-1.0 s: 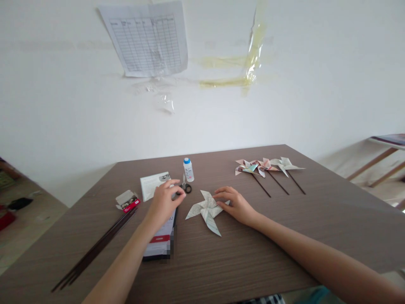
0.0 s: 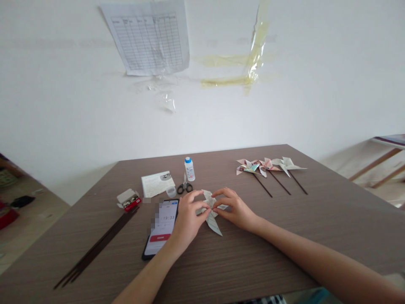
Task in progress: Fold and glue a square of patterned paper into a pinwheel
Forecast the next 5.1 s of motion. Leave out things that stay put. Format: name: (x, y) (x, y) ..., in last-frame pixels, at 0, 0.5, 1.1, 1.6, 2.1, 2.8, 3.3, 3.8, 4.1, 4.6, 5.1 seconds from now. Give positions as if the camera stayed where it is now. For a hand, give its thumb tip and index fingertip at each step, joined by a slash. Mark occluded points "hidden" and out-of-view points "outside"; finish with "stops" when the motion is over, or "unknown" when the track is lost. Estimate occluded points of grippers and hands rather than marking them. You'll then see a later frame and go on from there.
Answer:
left hand: (206, 207)/(209, 210) (206, 209)/(209, 212) (200, 203)/(204, 202) (203, 204)/(204, 207) (204, 199)/(204, 198) (204, 205)/(207, 205) (207, 207)/(210, 206) (210, 209)/(210, 206) (210, 209)/(211, 205) (211, 210)/(212, 207) (212, 211)/(212, 209)
right hand: (213, 210)/(212, 211) (213, 209)/(212, 211) (214, 208)/(214, 209) (216, 208)/(215, 209) (215, 207)/(215, 208) (216, 209)/(214, 211) (217, 209)/(214, 211) (216, 208)/(214, 211) (217, 208)/(215, 210) (216, 210)/(212, 201) (215, 212)/(214, 211)

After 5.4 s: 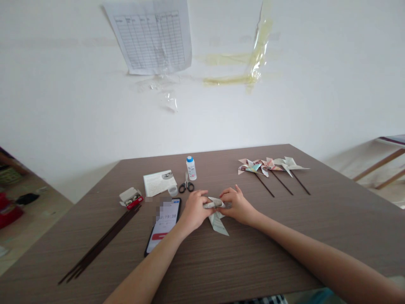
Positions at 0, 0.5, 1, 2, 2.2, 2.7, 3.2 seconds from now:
left hand: (213, 209)/(214, 207) (213, 209)/(215, 209) (209, 208)/(211, 206) (206, 205)/(208, 203) (206, 207)/(208, 203) (209, 205)/(210, 206) (207, 202)/(209, 204)

